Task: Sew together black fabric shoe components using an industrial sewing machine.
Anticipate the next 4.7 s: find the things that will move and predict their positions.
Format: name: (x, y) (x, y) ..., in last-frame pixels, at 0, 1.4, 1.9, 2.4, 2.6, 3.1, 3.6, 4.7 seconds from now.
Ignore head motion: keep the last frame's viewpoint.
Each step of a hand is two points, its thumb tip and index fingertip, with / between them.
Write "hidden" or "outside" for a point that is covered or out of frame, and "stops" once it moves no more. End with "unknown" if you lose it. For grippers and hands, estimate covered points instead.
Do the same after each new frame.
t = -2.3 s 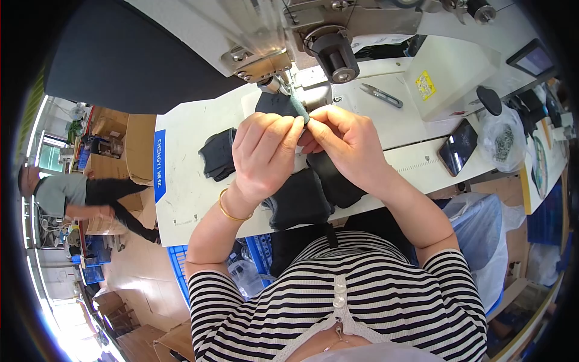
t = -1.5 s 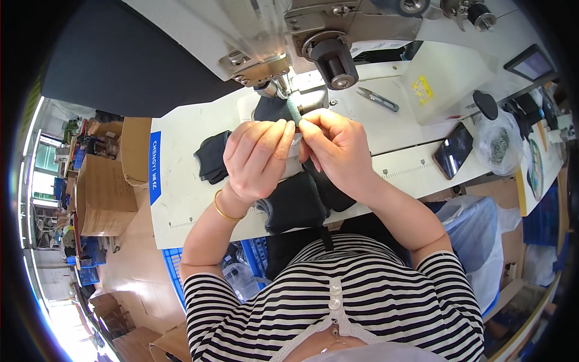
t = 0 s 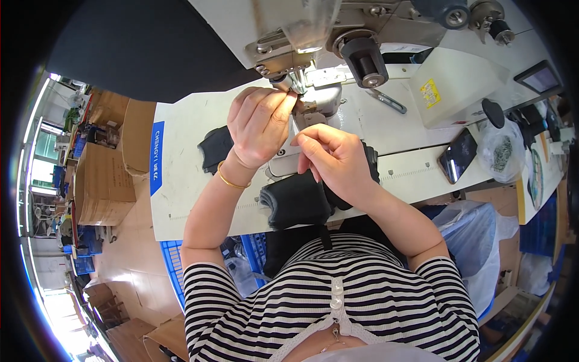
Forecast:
dark foam-backed fabric shoe piece: (296, 200) (301, 199) (302, 200) (302, 194) (306, 190) (316, 186) (319, 184) (296, 132)
smooth black leather-like shoe piece: (342, 192) (338, 174) (344, 171) (304, 165) (307, 164) hidden hidden (301, 174)
left hand: (289, 106)/(291, 95) (310, 188)/(301, 173) (303, 185)/(299, 177) (292, 179)/(290, 174) (298, 177)/(292, 173) (307, 166)/(302, 158) (311, 164)/(308, 159) (291, 98)/(289, 93)
right hand: (301, 140)/(294, 148) (360, 150)/(359, 143) (377, 143)/(376, 135) (330, 162)/(323, 152) (327, 171)/(321, 160) (328, 169)/(327, 162) (327, 169)/(324, 159) (326, 131)/(318, 131)

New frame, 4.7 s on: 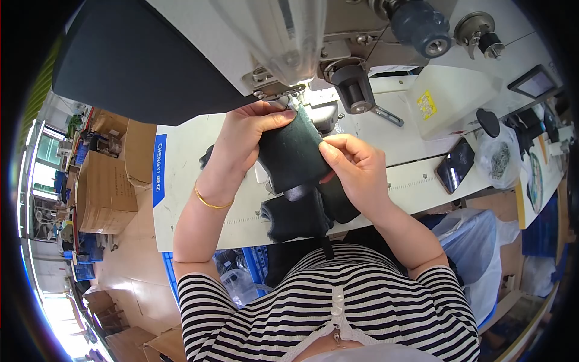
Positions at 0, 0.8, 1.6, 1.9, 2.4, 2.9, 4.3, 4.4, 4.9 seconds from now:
dark foam-backed fabric shoe piece: (293, 151) (288, 153) (284, 150) (282, 149) (278, 133) (294, 121) (292, 122) (293, 121) (289, 118)
smooth black leather-like shoe piece: (299, 191) (293, 193) (281, 188) (278, 184) (272, 166) hidden hidden hidden hidden
left hand: (289, 116)/(287, 111) (286, 116)/(286, 110) (278, 111)/(276, 100) (278, 104)/(280, 97) (266, 87)/(268, 76) (291, 138)/(275, 111) (294, 150)/(305, 138) (291, 149)/(300, 134) (285, 146)/(295, 132)
right hand: (323, 147)/(315, 147) (321, 150)/(312, 151) (318, 162)/(307, 161) (314, 154)/(306, 151) (307, 139)/(299, 135) (308, 138)/(300, 136) (313, 140)/(312, 150) (313, 140)/(312, 151) (309, 131)/(306, 147)

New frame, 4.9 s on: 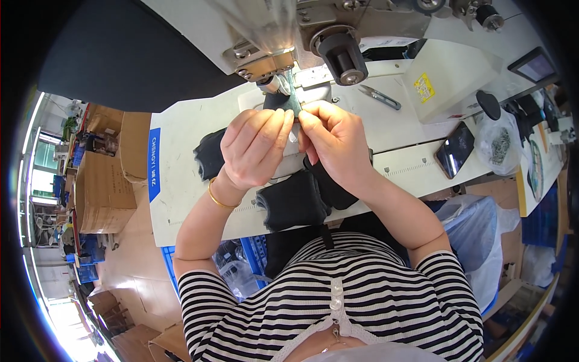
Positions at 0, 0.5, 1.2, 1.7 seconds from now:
left hand: (278, 132)/(287, 116) (274, 122)/(282, 100) (278, 107)/(279, 94) (277, 104)/(278, 95)
right hand: (302, 115)/(299, 132) (298, 133)/(292, 144) (292, 141)/(288, 152) (302, 139)/(296, 148)

